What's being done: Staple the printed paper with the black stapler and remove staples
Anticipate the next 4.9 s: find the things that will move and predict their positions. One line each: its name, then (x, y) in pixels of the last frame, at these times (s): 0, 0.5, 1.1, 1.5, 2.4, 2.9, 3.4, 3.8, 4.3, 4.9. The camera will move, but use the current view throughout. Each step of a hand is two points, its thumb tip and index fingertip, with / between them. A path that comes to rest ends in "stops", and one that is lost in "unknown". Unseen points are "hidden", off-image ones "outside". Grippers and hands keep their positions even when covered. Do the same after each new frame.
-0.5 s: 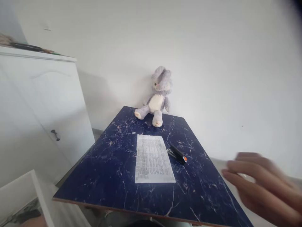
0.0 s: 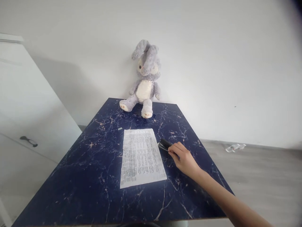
black stapler: (165, 146) (162, 140) (163, 144) (163, 143) (163, 142) (162, 142) (160, 142) (159, 144) (160, 142) (173, 139)
right hand: (171, 151)/(168, 154) (161, 136)/(163, 138) (164, 147)/(162, 143) (159, 144)/(158, 138) (165, 136)/(163, 142) (165, 136)/(166, 143) (162, 138)/(160, 141) (158, 140)/(159, 142) (159, 142)/(158, 140) (173, 140)/(169, 133)

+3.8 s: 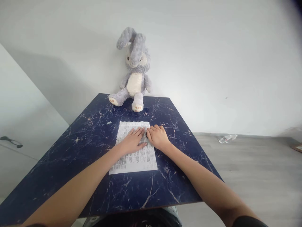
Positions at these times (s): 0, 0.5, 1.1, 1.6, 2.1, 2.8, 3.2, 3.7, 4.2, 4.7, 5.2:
black stapler: (149, 136) (150, 133) (162, 129) (162, 131) (161, 131) stops
left hand: (148, 144)/(147, 130) (147, 145)/(147, 130) (147, 144)/(149, 134) (146, 139)/(149, 135) (142, 134)/(145, 133) (142, 132)/(144, 130) (142, 132)/(144, 131) (141, 135)/(142, 130) (141, 136)/(138, 127) (140, 135)/(138, 128) (148, 143)/(146, 133)
right hand: (147, 131)/(149, 134) (148, 133)/(148, 132) (162, 130)/(158, 124) (169, 135)/(159, 124) (168, 136)/(159, 124) (167, 137)/(158, 125) (166, 137)/(157, 126) stops

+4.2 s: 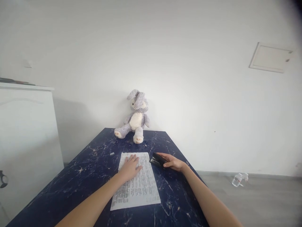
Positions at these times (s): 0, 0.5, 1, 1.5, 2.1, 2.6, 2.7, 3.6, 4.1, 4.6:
black stapler: (159, 161) (159, 161) (160, 161) (161, 161) (159, 161) (162, 154) (162, 155) (154, 157) (146, 162) (149, 164)
left hand: (142, 166)/(139, 158) (141, 165)/(140, 159) (149, 173)/(148, 163) (149, 172)/(151, 165) (149, 173)/(150, 167) (149, 176)/(152, 170) (149, 177)/(152, 170) (144, 162)/(144, 168) (134, 154)/(138, 158) (135, 153)/(139, 158)
right hand: (164, 167)/(156, 154) (165, 166)/(156, 154) (165, 167)/(156, 154) (167, 164)/(158, 155) (160, 166)/(155, 159) (162, 157)/(162, 152) (162, 157)/(162, 152) (156, 157)/(153, 150) (148, 163)/(144, 154) (156, 153)/(153, 157)

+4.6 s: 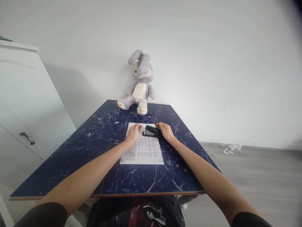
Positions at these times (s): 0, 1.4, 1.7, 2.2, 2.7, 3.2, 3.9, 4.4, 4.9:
right hand: (159, 123)/(156, 126) (160, 125)/(161, 130) (160, 126)/(161, 130) (160, 126)/(161, 131) (160, 126)/(161, 130) (160, 125)/(161, 130) (153, 134)/(152, 130) (156, 129)/(151, 126) (155, 129)/(150, 127)

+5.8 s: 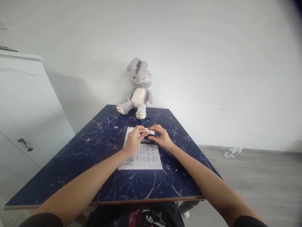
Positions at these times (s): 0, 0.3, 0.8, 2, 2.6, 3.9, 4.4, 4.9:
small strip of staples: (116, 127) (116, 127) (116, 127) (126, 128) (133, 125) (138, 131) (140, 134) (140, 134)
small strip of staples: (147, 131) (148, 133) (155, 125) (162, 128) hidden hidden hidden hidden
left hand: (147, 133)/(145, 130) (149, 135)/(147, 133) (130, 125)/(133, 124) (124, 128)/(126, 129) (131, 123)/(134, 124) (140, 131)/(139, 130) (139, 133)/(140, 135) (139, 133)/(141, 134)
right hand: (148, 138)/(148, 130) (149, 139)/(148, 135) (158, 127)/(158, 126) (165, 130)/(162, 129) (160, 126)/(157, 127) (150, 141)/(146, 134) stops

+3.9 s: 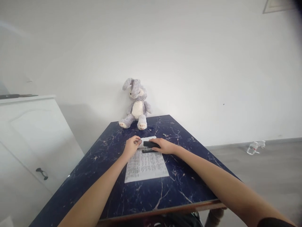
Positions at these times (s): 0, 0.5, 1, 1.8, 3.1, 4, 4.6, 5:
left hand: (142, 141)/(141, 140) (142, 143)/(143, 144) (141, 143)/(144, 143) (137, 149)/(144, 148) (142, 142)/(142, 145) (143, 150)/(143, 151) (141, 153)/(145, 149) (144, 154)/(146, 149)

